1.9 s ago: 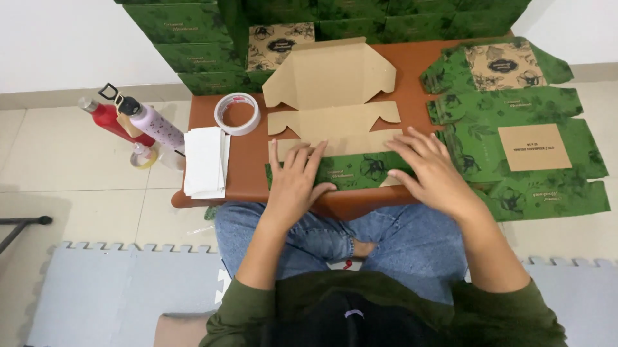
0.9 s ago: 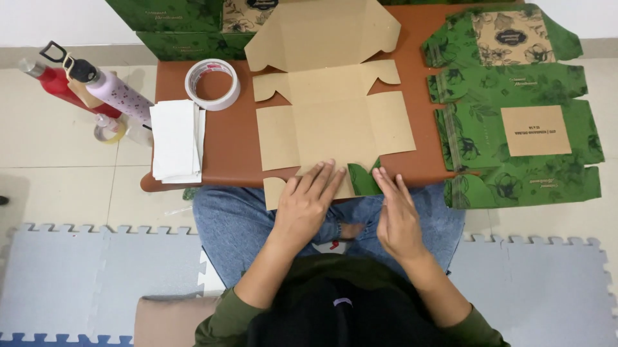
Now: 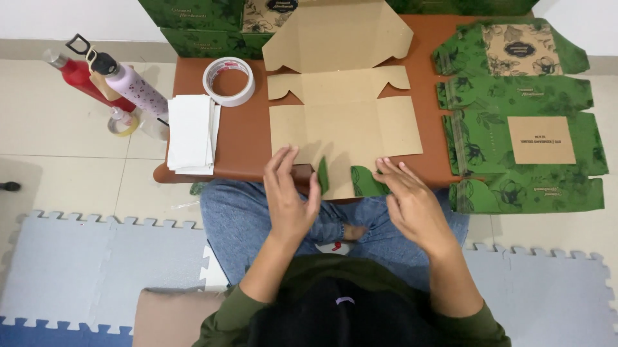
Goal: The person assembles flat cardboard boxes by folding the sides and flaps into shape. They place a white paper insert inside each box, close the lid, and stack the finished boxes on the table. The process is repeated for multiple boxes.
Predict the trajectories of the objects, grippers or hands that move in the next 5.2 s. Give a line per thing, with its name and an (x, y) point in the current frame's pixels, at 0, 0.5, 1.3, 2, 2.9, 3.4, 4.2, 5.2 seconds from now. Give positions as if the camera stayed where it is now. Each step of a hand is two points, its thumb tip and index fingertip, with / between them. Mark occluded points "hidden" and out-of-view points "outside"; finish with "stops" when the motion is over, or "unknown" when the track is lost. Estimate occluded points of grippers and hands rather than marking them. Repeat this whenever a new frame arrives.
green and kraft floral cardboard box: (342, 111) (344, 109) (340, 106) (341, 108) (353, 128) (354, 134) (353, 160) (373, 145)
left hand: (311, 174)/(296, 147) (329, 173)/(317, 175) (327, 171)/(314, 159) (324, 119)/(319, 99) (332, 146)/(320, 108) (341, 147)/(337, 115) (333, 143)/(321, 111) (362, 106)/(356, 66)
right hand: (392, 195)/(372, 176) (381, 180)/(386, 160) (376, 123)/(359, 103) (372, 126)/(356, 105) (378, 159)/(373, 136) (378, 129)/(377, 116) (379, 146)/(377, 129) (392, 91)/(386, 65)

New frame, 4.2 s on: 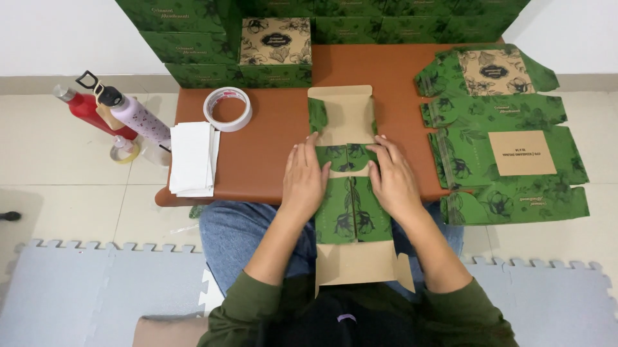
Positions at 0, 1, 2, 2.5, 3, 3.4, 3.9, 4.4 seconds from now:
green and kraft floral cardboard box: (348, 178) (366, 164) (361, 133) (383, 160) (329, 168) (328, 160) (330, 155) (324, 150)
left hand: (328, 163)/(315, 134) (353, 128)/(346, 92) (312, 122)/(332, 116) (347, 165)/(348, 177) (327, 202)/(327, 203) (347, 192)/(344, 190) (354, 201)/(352, 196) (357, 199)/(357, 198)
right hand: (371, 164)/(368, 148) (381, 114)/(373, 90) (448, 142)/(444, 114) (458, 225)/(466, 225) (421, 162)/(433, 161) (447, 193)/(440, 164) (397, 219)/(396, 217) (376, 215)/(374, 216)

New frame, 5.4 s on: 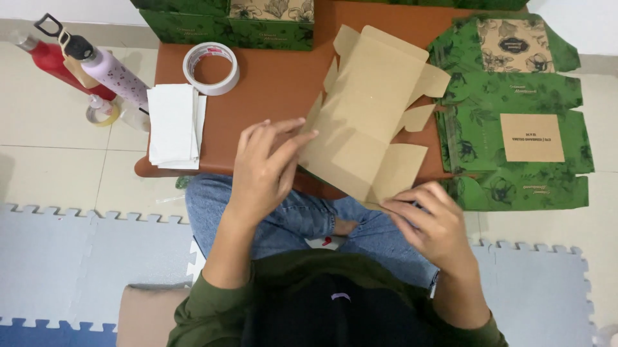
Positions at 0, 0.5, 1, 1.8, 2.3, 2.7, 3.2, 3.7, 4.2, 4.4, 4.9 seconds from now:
green and kraft floral cardboard box: (369, 116) (338, 120) (334, 113) (338, 107) (341, 104) (342, 106) (342, 105) (355, 95) (381, 99) (364, 99) (355, 104)
left hand: (298, 148)/(315, 135) (306, 212)/(299, 205) (300, 186)/(295, 193) (318, 169)/(314, 170) (317, 166)/(312, 171) (314, 167)/(312, 169) (322, 173)/(316, 173) (329, 198)/(331, 170) (331, 172)/(348, 157) (340, 165)/(347, 156) (350, 149)/(350, 149)
right hand: (389, 209)/(383, 208) (350, 175)/(349, 172) (337, 164)/(339, 163) (390, 143)/(386, 136) (363, 145)/(354, 150) (360, 144)/(347, 151) (338, 164)/(326, 162) (416, 130)/(384, 107) (386, 168)/(374, 152) (386, 170)/(373, 160) (386, 164)/(377, 159)

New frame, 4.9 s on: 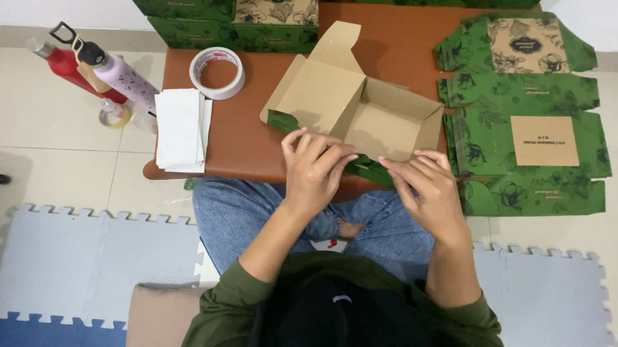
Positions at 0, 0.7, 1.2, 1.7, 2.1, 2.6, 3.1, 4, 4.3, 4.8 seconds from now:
green and kraft floral cardboard box: (359, 108) (385, 104) (379, 110) (364, 100) (364, 100) (364, 100) (364, 100) (364, 100) (361, 100) (353, 101)
white paper insert: (179, 129) (179, 129) (179, 129) (179, 129) (182, 128) (182, 124) (225, 154) (370, 103) (361, 123) (356, 114)
left hand: (354, 154)/(354, 153) (332, 144)/(348, 137) (341, 166)/(334, 167) (207, 147)/(192, 132) (190, 156)/(154, 139) (166, 144)/(160, 152) (197, 163)/(193, 171) (336, 97)/(344, 74) (339, 102)/(349, 101) (337, 112)/(335, 102)
right hand: (391, 169)/(382, 163) (361, 201)/(359, 166) (380, 180)/(388, 150) (353, 180)/(370, 141) (338, 190)/(336, 167) (338, 195)/(334, 179) (259, 162)/(235, 115) (408, 103)/(406, 98) (381, 106)/(379, 116) (348, 125)/(358, 125)

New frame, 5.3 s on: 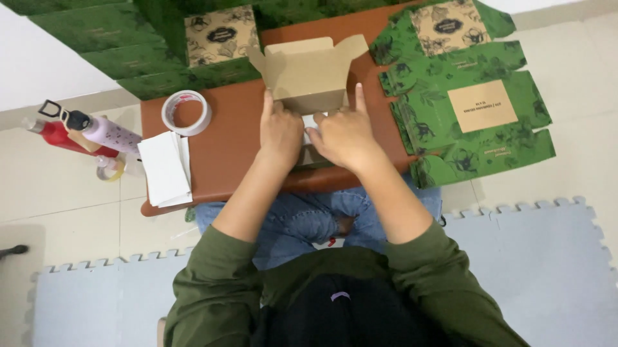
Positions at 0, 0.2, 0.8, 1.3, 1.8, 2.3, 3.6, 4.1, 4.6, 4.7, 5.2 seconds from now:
green and kraft floral cardboard box: (311, 104) (315, 114) (308, 131) (315, 131) (307, 128) (304, 127) (241, 53) (209, 21) stops
left hand: (297, 123)/(293, 123) (301, 124)/(297, 120) (258, 118)/(252, 104) (272, 158)/(264, 115) (265, 158)/(270, 121) (274, 171)/(276, 152) (206, 97)/(206, 82) (236, 97)/(209, 64) (244, 108)/(211, 68) (246, 109)/(212, 69) (278, 125)/(267, 91)
right hand: (309, 130)/(318, 121) (344, 65)/(348, 58) (364, 116)/(367, 100) (358, 144)/(345, 106) (365, 144)/(348, 113) (353, 156)/(346, 147) (293, 91)/(289, 78) (254, 57)/(241, 23) (253, 63)/(236, 20) (253, 62)/(236, 20) (329, 162)/(335, 118)

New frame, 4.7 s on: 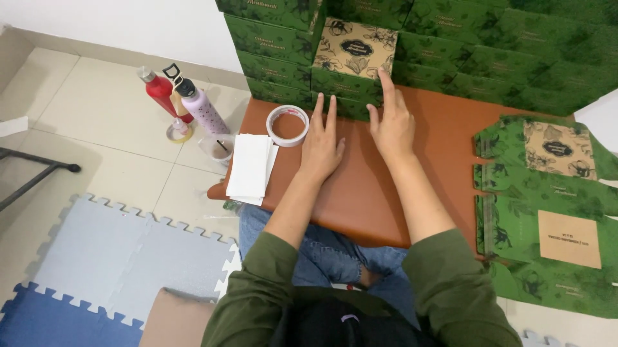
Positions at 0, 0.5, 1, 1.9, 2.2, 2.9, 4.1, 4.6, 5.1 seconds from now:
flat green and kraft cardboard box blank: (555, 215) (555, 215) (562, 215) (563, 218) (564, 217) (566, 217) outside (454, 189) (431, 201)
left hand: (341, 140)/(334, 98) (365, 167)/(371, 135) (485, 257)/(501, 218) (488, 259)/(497, 213) (489, 259)/(497, 213) (499, 273)/(499, 212) (499, 294)/(520, 225) (381, 252)/(394, 244) (373, 262)/(380, 256)
right hand: (370, 106)/(380, 70) (406, 225)/(431, 189) (490, 263)/(524, 238) (483, 293)/(515, 267) (495, 293)/(517, 267) (494, 295)/(515, 268) outside (471, 274)/(469, 286) (444, 285)/(441, 300)

